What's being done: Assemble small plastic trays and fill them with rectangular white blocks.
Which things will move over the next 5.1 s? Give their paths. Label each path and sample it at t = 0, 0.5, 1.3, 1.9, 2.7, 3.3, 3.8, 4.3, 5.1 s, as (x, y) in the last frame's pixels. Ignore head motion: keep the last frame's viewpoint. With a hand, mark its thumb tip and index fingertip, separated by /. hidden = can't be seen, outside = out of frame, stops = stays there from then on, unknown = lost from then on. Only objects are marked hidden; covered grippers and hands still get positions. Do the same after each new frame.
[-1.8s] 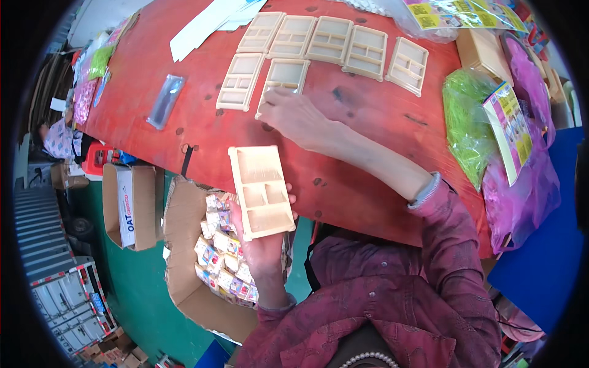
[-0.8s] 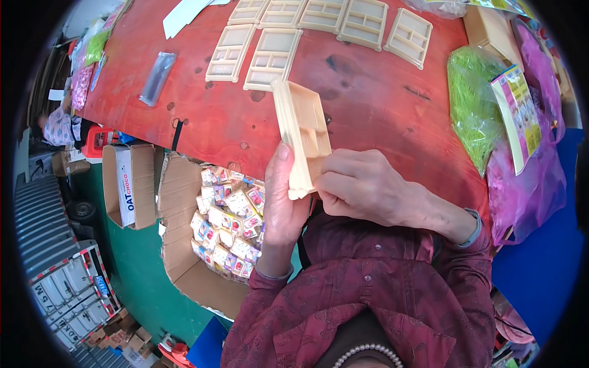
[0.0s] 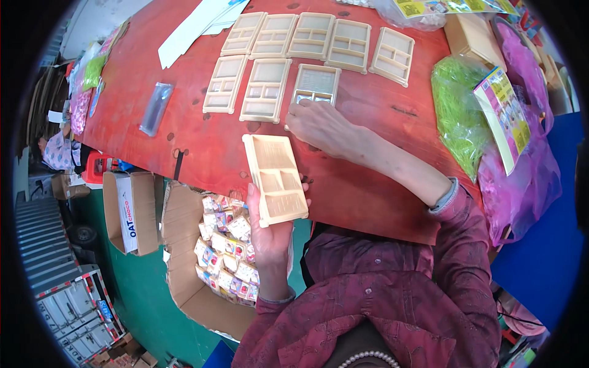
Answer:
stack of beige plastic trays: (275, 179) (277, 175) (288, 172) (282, 175) (308, 163) (313, 167) (315, 168) (310, 169) (281, 179)
beige plastic compartment tray: hidden hidden (300, 168) (364, 106) (349, 106) stops
beige plastic compartment tray: hidden hidden hidden hidden (318, 159) (323, 163) (324, 165) (321, 166) (392, 119)
left hand: (245, 185)/(276, 166) (246, 184)/(275, 163) (267, 177)/(290, 161) (245, 180)/(280, 161) (290, 172)/(313, 156) (297, 170)/(320, 159) (301, 172)/(324, 160) (290, 172)/(317, 158) (247, 182)/(281, 163)
right hand: (307, 130)/(301, 128) (301, 151)/(299, 141) (326, 211)/(329, 209) (353, 141)/(352, 137) (335, 213)/(334, 202) (346, 215)/(349, 208) (343, 220)/(345, 214) (347, 205)/(344, 205) (388, 156)/(388, 150)

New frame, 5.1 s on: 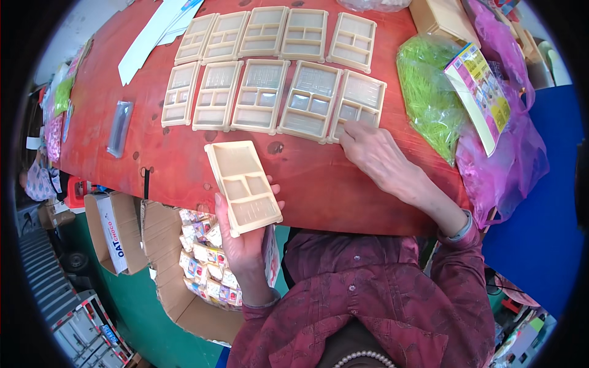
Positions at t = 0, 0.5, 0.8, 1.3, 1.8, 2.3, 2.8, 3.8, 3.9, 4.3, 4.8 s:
stack of beige plastic trays: (244, 187) (238, 186) (177, 195) (140, 181) (144, 129) (137, 117) stops
clear plastic bag of white blocks: (373, 5) (373, 5) (373, 5) (373, 5) (373, 5) (373, 5) (373, 5) outside outside outside outside
left hand: (210, 195)/(243, 170) (205, 196)/(238, 171) (154, 207)/(179, 178) (138, 199)/(138, 174) (142, 144)/(138, 135) (132, 134)/(127, 128) (198, 40)/(197, 30) outside outside outside outside
right hand: (354, 148)/(353, 142) (354, 151)/(353, 144) (352, 157)/(355, 149) (354, 159)/(343, 144) (331, 147)/(331, 139) (309, 72)/(312, 60) outside (513, 40)/(502, 16) outside outside outside

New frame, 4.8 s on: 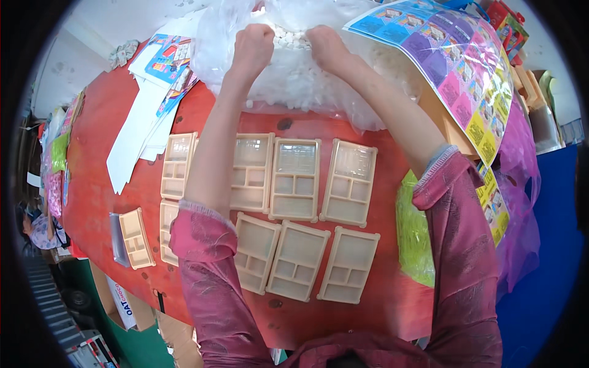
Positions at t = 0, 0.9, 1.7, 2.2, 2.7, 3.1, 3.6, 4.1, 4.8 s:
clear plastic bag of white blocks: (294, 64) (312, 90) stops
handful of white blocks: hidden hidden hidden (177, 152) (195, 154) (195, 153) (170, 146) stops
left hand: (275, 39)/(270, 35) (308, 19)/(306, 26) (180, 70)/(193, 68) (167, 120)/(172, 124) (188, 121)/(190, 127) (191, 117)/(191, 121) (171, 128)/(174, 129) (170, 147)/(169, 140) (169, 151)/(167, 143)
right hand: (314, 52)/(312, 44) (313, 29)/(320, 31) (188, 60)/(201, 64) (176, 119)/(181, 117) (192, 122)/(196, 119) (190, 119)/(195, 119) (167, 122)/(175, 119) (173, 145)/(171, 123) (177, 138)/(164, 132)

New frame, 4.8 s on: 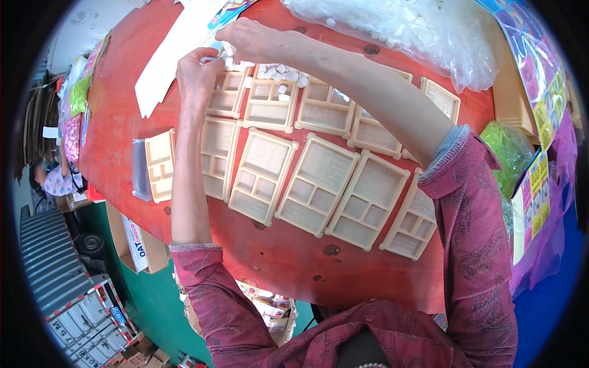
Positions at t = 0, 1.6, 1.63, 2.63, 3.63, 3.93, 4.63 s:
handful of white blocks: (227, 53) (273, 58) (279, 60) (354, 67) stops
left hand: (221, 62)/(219, 55) (264, 23)/(275, 34) (272, 22)/(284, 33) (304, 35)/(318, 33) (328, 53)/(326, 48) (314, 60)/(311, 49) (320, 49)/(330, 43)
right hand: (233, 50)/(218, 43) (309, 38)/(311, 40) (310, 40)/(312, 41) (324, 34)/(320, 41) (354, 44)/(349, 32) (350, 41)/(344, 39) (322, 20)/(323, 17)

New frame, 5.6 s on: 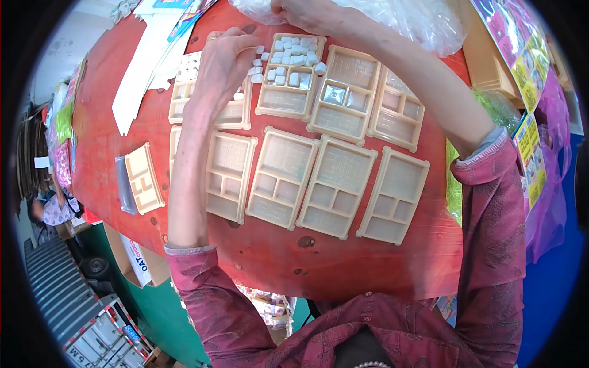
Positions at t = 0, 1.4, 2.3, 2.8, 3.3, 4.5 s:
left hand: (252, 51)/(256, 41) (252, 96)/(226, 63) (261, 86)/(226, 55) (251, 62)/(250, 43) (275, 56)/(279, 45) (274, 52)/(271, 47)
right hand: (279, 12)/(283, 11) (257, 62)/(253, 54) (251, 43)/(256, 42) (319, 41)/(321, 48) (337, 52)/(339, 43) (323, 64)/(326, 54)

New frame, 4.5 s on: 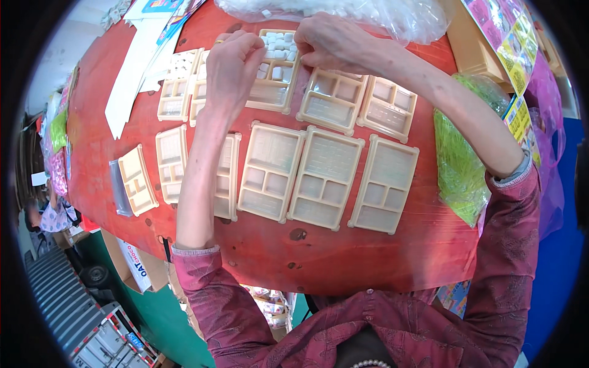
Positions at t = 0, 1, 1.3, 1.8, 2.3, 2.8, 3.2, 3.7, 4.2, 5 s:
left hand: (260, 48)/(257, 44) (249, 64)/(249, 57) (252, 74)/(250, 65) (262, 69)/(262, 62) (258, 54)/(252, 53) (305, 37)/(304, 28) (256, 52)/(255, 49) (268, 25)/(264, 26) (266, 27)/(260, 22) (178, 97)/(180, 83)
right hand: (308, 58)/(311, 48) (278, 61)/(281, 50) (281, 71)/(285, 65) (284, 70)/(285, 66) (358, 50)/(363, 45) (348, 38)/(345, 29) (276, 33)/(277, 29) (296, 21)/(294, 22) (292, 21)/(288, 24) (229, 67)/(230, 59)

